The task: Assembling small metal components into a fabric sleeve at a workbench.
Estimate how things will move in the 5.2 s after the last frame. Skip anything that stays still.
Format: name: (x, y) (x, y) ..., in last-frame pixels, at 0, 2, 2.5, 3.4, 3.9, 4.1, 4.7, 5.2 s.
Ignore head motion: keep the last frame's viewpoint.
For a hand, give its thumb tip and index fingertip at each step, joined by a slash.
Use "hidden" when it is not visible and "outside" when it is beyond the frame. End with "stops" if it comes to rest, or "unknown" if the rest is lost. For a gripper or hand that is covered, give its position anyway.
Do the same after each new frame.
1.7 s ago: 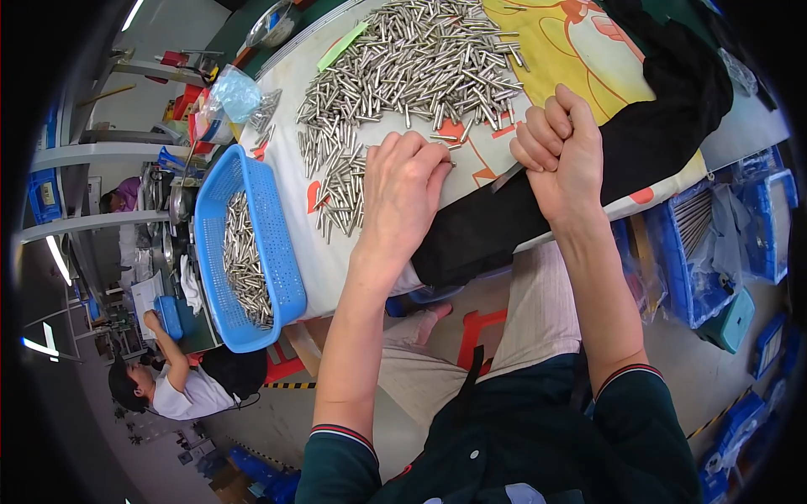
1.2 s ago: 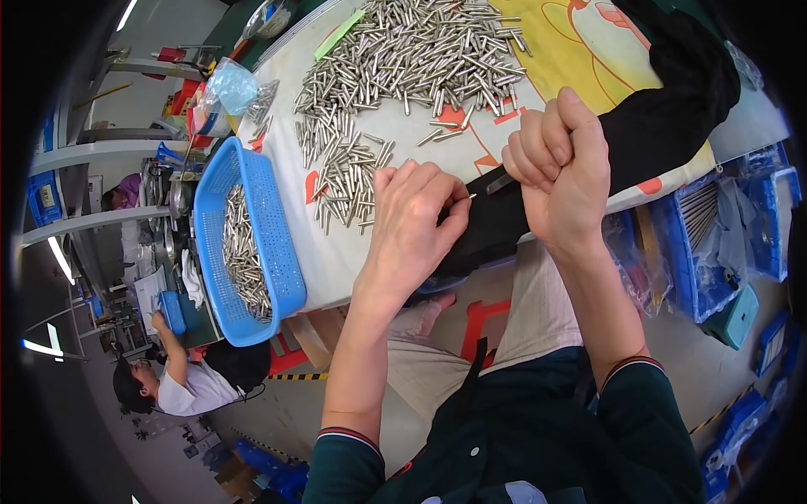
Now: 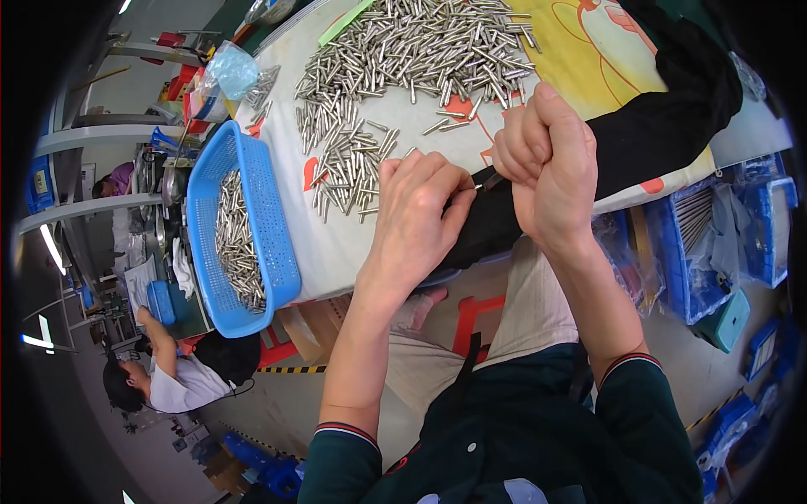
flat metal scraper tool: (493, 180) (517, 161) (517, 162) (507, 181) (488, 185) (487, 185) (481, 183) (480, 180)
small silver metal pin: (436, 126) (443, 128) (393, 124) (468, 190) stops
left hand: (459, 194)/(457, 190) (429, 131)/(428, 131) (383, 134)/(380, 128) (453, 198)/(453, 197) unknown
right hand: (542, 85)/(544, 155) (579, 80)/(586, 130) (582, 82)/(584, 129) (584, 93)/(576, 166) (540, 94)/(537, 162) (541, 93)/(537, 162) (525, 89)/(528, 157) (512, 88)/(523, 152)

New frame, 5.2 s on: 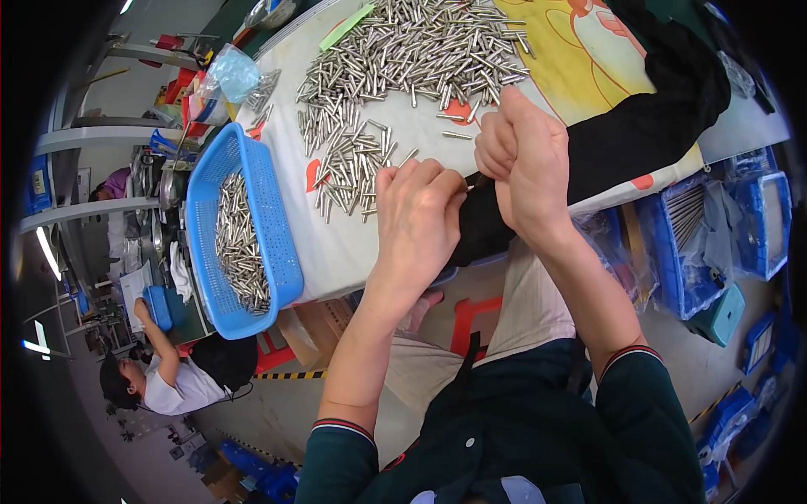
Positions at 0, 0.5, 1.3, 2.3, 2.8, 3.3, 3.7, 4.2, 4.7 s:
flat metal scraper tool: (480, 180) (523, 156) (524, 158) (508, 173) (498, 183) (491, 184) (488, 184) (485, 185) (479, 186)
small silver metal pin: (450, 117) (450, 117) (450, 117) (453, 121) (470, 192) stops
left hand: (453, 197)/(454, 197) (418, 159)/(406, 160) (429, 142)/(429, 133) (437, 132)/(434, 128) (450, 202)/(445, 196) stops
right hand: (510, 92)/(520, 153) (596, 86)/(595, 129) (591, 88)/(590, 131) unknown

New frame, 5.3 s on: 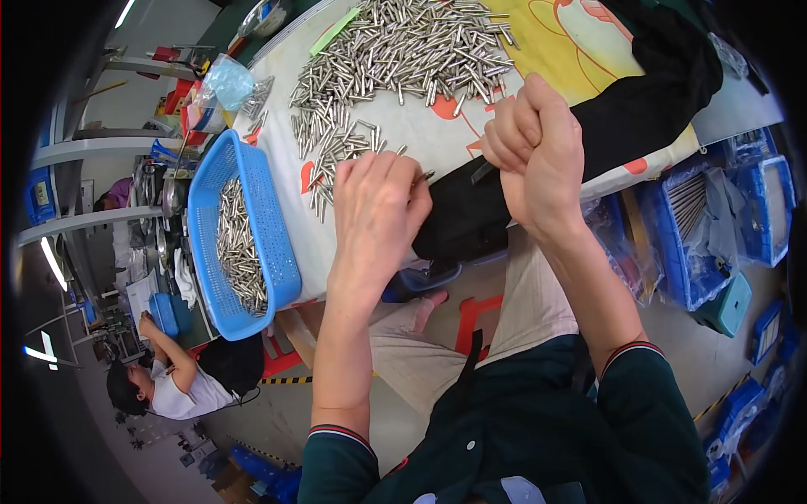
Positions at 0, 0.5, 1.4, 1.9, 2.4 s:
flat metal scraper tool: (482, 173) (477, 174) (462, 178) (483, 163) (498, 152)
small silver metal pin: (425, 176) (451, 189) (454, 189) (455, 189) (343, 164)
left hand: (409, 183)/(406, 181) (439, 198)/(437, 191) (439, 198)/(438, 191) (441, 198)/(439, 193) (343, 173)/(340, 167)
right hand: (527, 75)/(538, 139) (523, 81)/(529, 148) (487, 89)/(497, 155) (471, 84)/(491, 143) (557, 74)/(563, 119)

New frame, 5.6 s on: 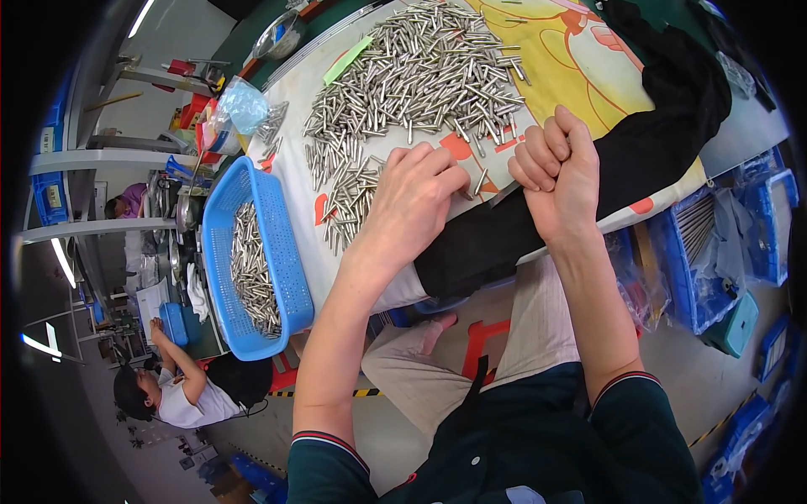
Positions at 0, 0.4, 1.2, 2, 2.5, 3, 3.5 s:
flat metal scraper tool: (504, 193) hidden hidden (507, 189) (485, 217) (479, 216) (477, 216)
small bunch of silver metal pins: (465, 193) (485, 194) (478, 190) (459, 193) (471, 227) stops
left hand: (434, 189)/(448, 181) (460, 196)/(480, 181) (461, 196)/(462, 189) (443, 203)/(438, 200) (454, 237)/(453, 229) unknown

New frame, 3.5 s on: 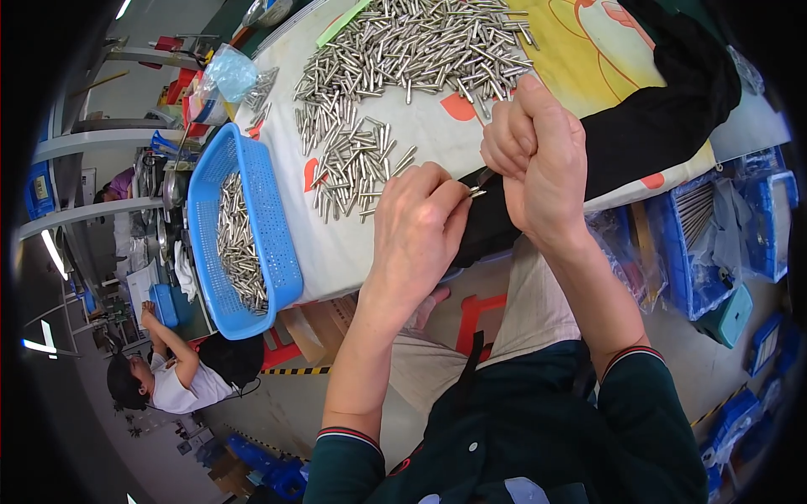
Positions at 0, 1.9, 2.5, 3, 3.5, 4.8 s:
flat metal scraper tool: (485, 176) (501, 183) (497, 187) (496, 186) (496, 188) (491, 178)
right hand: (526, 78)/(533, 145) (543, 82)/(551, 156) (535, 85)/(544, 154) (531, 84)/(543, 153) (535, 86)/(544, 155) (554, 110)/(549, 177)

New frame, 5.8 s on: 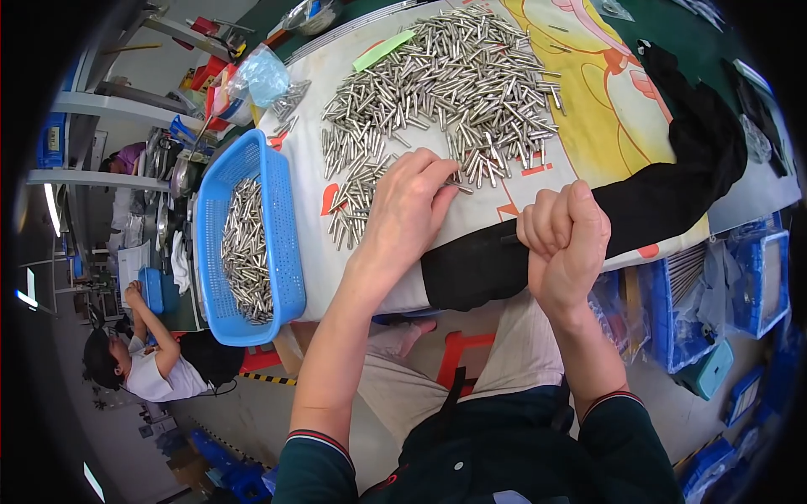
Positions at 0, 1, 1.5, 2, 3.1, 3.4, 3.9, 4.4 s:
small silver metal pin: (462, 188) (489, 239) (488, 240) (488, 240) (489, 238) hidden hidden hidden
left hand: (447, 190)/(450, 170) (468, 246)/(466, 241) (467, 245)/(466, 241) (468, 245)/(465, 240) (471, 242)/(470, 239) (378, 205)/(378, 201) (437, 176)/(447, 168) (439, 179)/(443, 171)
right hand: (578, 183)/(561, 240) (574, 172)/(560, 234) (575, 168)/(558, 233) (570, 168)/(557, 230) (576, 162)/(563, 220) (579, 166)/(562, 224) stops

